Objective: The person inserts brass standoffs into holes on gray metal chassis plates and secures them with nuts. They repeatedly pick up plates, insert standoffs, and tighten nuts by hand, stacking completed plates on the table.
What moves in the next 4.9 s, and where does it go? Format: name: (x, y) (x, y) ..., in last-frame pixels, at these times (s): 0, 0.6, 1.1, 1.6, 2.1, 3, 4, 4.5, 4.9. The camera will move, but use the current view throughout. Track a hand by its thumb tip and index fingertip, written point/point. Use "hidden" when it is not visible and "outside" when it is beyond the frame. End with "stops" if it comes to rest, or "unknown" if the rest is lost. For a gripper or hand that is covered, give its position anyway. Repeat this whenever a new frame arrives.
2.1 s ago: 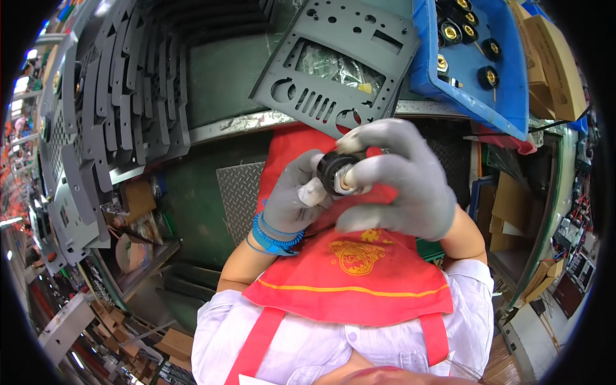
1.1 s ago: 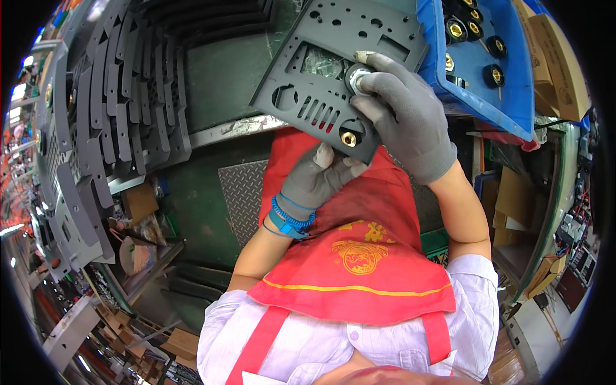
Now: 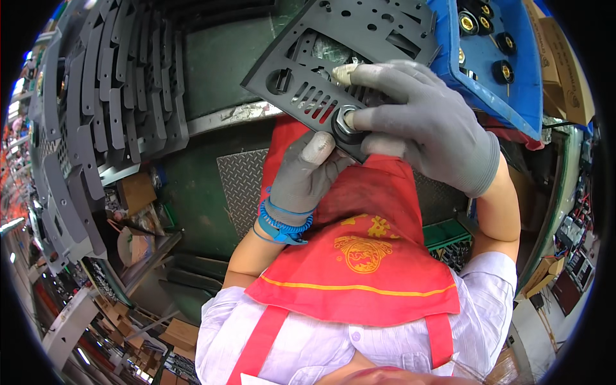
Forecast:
gray metal chassis plate: (342, 63) (348, 56) (349, 55) (345, 59) (352, 45) (341, 41) stops
black and brass standoff: (347, 122) (355, 123) (357, 123) (358, 119) (346, 104) stops
silver hex nut with black washer: (347, 120) (355, 122) (357, 122) (358, 119) (346, 104) stops
black and brass standoff: hidden hidden hidden hidden hidden (462, 55) (313, 155) (300, 158) (306, 159)
silver hex nut with black washer: hidden hidden hidden hidden hidden (475, 59) (325, 156) (308, 163) (303, 162)
left hand: (322, 135)/(347, 111) (326, 135)/(357, 119) (332, 137)/(359, 118) (331, 129)/(358, 114) (312, 108)/(339, 104) (344, 203)/(334, 137) (308, 171)/(323, 145) (266, 179)/(293, 149) (265, 159)/(332, 139)
right hand: (373, 145)/(364, 116) (365, 144)/(364, 125) (361, 139)/(359, 112) (395, 137)/(399, 129) (482, 35)/(479, 10) (490, 56)/(438, 16) (341, 208)/(320, 199) (348, 153)/(351, 120) (314, 187)/(309, 155)

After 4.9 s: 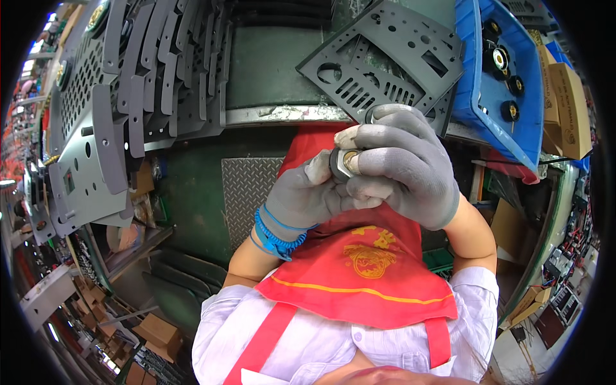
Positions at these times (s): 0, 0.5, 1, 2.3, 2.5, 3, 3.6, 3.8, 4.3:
gray metal chassis plate: (381, 64) (381, 64) (381, 98) (392, 82) (391, 81) stops
black and brass standoff: (384, 119) (384, 119) (414, 155) hidden hidden hidden hidden hidden hidden
silver hex nut with black washer: (383, 119) (383, 119) (413, 155) hidden hidden hidden hidden hidden hidden
black and brass standoff: (345, 163) (332, 149) (345, 137) (344, 111) stops
silver hex nut with black washer: (347, 163) (369, 95) (375, 113) (343, 109) (344, 111) (348, 109) (345, 104) stops
left hand: (311, 156)/(367, 149) (304, 153)/(339, 143) (321, 140)/(345, 129) (322, 122)/(344, 107) (325, 125)/(345, 113) (327, 123)/(348, 114) (326, 117)/(349, 109) stops
right hand: (351, 187)/(356, 157) (361, 124)/(368, 101) (384, 132)/(389, 112) (366, 127)/(350, 106) (366, 129)/(351, 110) (366, 126)/(354, 107) (355, 129)/(356, 109) (359, 125)/(353, 102) (356, 120)/(336, 90)

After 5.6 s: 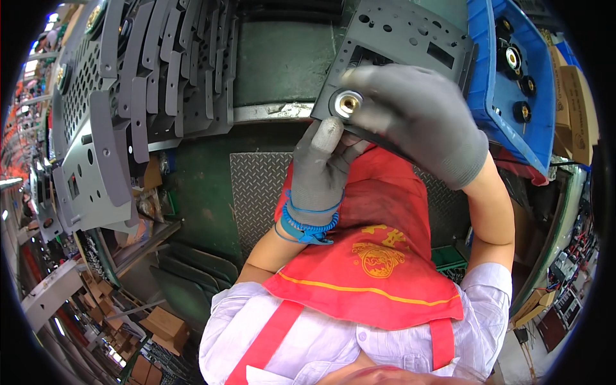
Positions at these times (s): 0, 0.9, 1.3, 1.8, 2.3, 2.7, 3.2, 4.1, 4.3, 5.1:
gray metal chassis plate: (395, 69) outside outside outside outside outside hidden hidden hidden hidden
gray metal chassis plate: hidden (412, 69) (412, 69) (412, 69) (412, 69) (412, 69) (412, 69) (407, 82) (407, 82) (394, 95)
black and brass standoff: (348, 104) hidden hidden outside outside hidden hidden hidden hidden hidden
silver hex nut with black washer: (347, 104) hidden hidden outside outside hidden hidden hidden hidden hidden
black and brass standoff: hidden hidden hidden (511, 60) (434, 131) (404, 153) (371, 187) (387, 153) (398, 142) (392, 146)
silver hex nut with black washer: hidden hidden hidden hidden hidden (418, 157) (421, 130) (422, 92) (412, 94) (406, 106)
left hand: (325, 121)/(348, 107) (288, 101)/(305, 69) (394, 132)/(402, 107) (380, 131)/(381, 121) (402, 146)/(432, 126) (404, 191)/(402, 150) (369, 188)/(391, 168) (366, 151)/(386, 152) (374, 147)/(397, 141) (378, 166)/(397, 134)
right hand: (375, 108)/(352, 81) outside outside (508, 68)/(510, 42) (430, 163)/(426, 79) (406, 175)/(425, 126) (398, 213)/(393, 204) (422, 109)/(429, 94) (412, 113)/(418, 97) (412, 126)/(417, 109)

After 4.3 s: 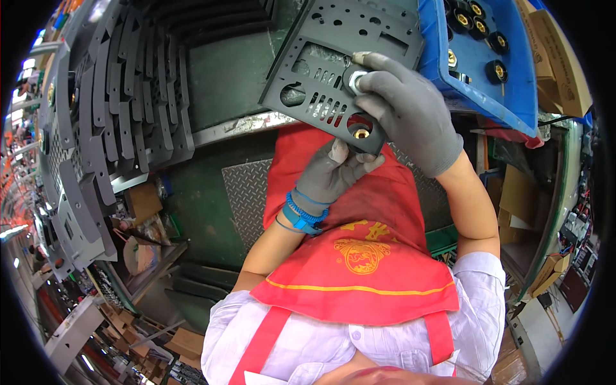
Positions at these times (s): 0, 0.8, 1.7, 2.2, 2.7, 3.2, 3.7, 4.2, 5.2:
gray metal chassis plate: (345, 69) (335, 87) (339, 77) (340, 78) (338, 76) (338, 73) (337, 69) (343, 64) (333, 63)
black and brass standoff: (361, 133) (352, 138) (345, 134) (347, 135) (348, 133) (352, 131) (339, 121) (346, 119) (343, 116)
silver hex nut with black washer: (357, 81) (353, 94) (343, 134) (346, 134) (346, 133) (350, 132) (339, 121) (346, 119) (343, 114)
black and brass standoff: hidden hidden hidden hidden hidden hidden hidden (465, 26) (311, 156)
left hand: (334, 143)/(360, 131) (337, 163)/(358, 125) (326, 147)/(353, 124) (329, 150)/(353, 126) (330, 149)/(354, 125) (328, 149)/(354, 128) (319, 134)/(340, 115) (322, 139)/(346, 131) (289, 169)/(314, 152)
right hand: (363, 100)/(364, 82) (363, 114)/(364, 95) (368, 145)/(355, 133) (365, 148)/(360, 136) (364, 150)/(364, 135) (351, 151)/(360, 126) (452, 51)/(449, 37) (475, 34)/(461, 8) (339, 192)/(311, 181)

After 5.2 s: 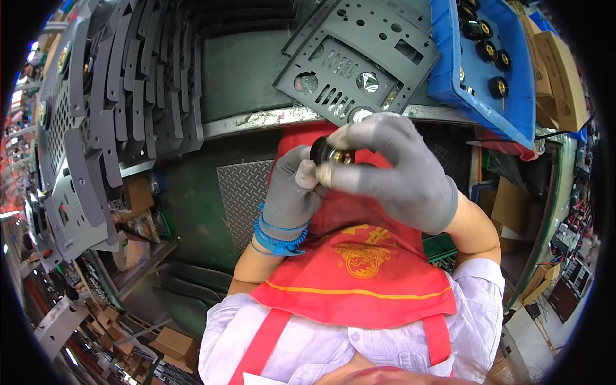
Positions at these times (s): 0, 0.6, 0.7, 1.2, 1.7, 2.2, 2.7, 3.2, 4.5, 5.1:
gray metal chassis plate: (358, 65) (358, 65) (358, 65) (358, 67) (359, 82) (363, 82) (356, 82) (354, 73) (360, 81) (366, 78)
black and brass standoff: (362, 116) hidden hidden hidden (397, 141) (398, 140) (395, 134) hidden hidden hidden
silver hex nut with black washer: (362, 116) hidden hidden hidden (396, 141) (396, 140) (394, 134) hidden hidden hidden
black and brass standoff: (329, 153) (324, 155) (322, 152) (314, 140) (333, 132) (333, 128) (325, 122) (318, 108) (330, 105) (323, 102)
silver hex nut with black washer: (337, 155) (327, 157) (325, 151) (341, 74) (352, 106) (354, 95) (348, 92) (315, 108) (324, 106) (323, 103)
left hand: (308, 163)/(330, 150) (293, 164)/(334, 140) (294, 156)/(336, 137) (290, 145)/(312, 138) (320, 152)/(331, 126) (322, 153)/(327, 129) (286, 129)/(325, 116) (290, 116)/(322, 105) (294, 111)/(326, 104) (288, 109)/(321, 100)
right hand: (352, 189)/(330, 176) (350, 170)/(347, 145) (335, 180)/(333, 151) (341, 91)/(345, 77) (364, 121)/(364, 102) (365, 112)/(367, 93) (357, 107)/(356, 88) (337, 122)/(324, 100) (337, 113)/(325, 89) (347, 92)/(318, 55)

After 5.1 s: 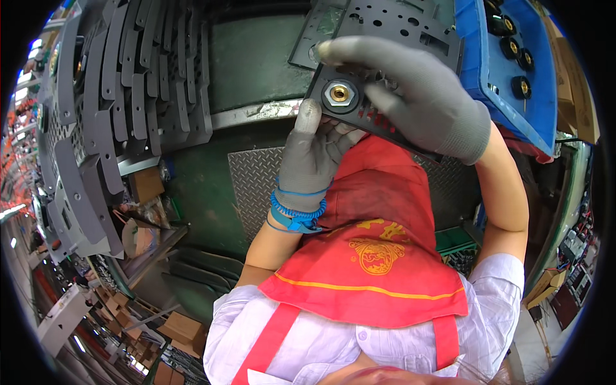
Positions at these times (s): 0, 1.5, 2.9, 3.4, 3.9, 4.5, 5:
gray metal chassis plate: (387, 69) (388, 67) (386, 70) (386, 71) (387, 70) (388, 41) hidden
left hand: (303, 101)/(338, 91) (290, 100)/(331, 95) (287, 104)/(328, 96) (282, 102)/(325, 95) (276, 102)/(325, 96) (315, 114)/(345, 97) (284, 18)/outside
right hand: (368, 85)/(336, 44) (368, 73)/(335, 44) (343, 84)/(333, 65) (343, 92)/(326, 70) (350, 79)/(334, 64) (360, 118)/(335, 96) unknown

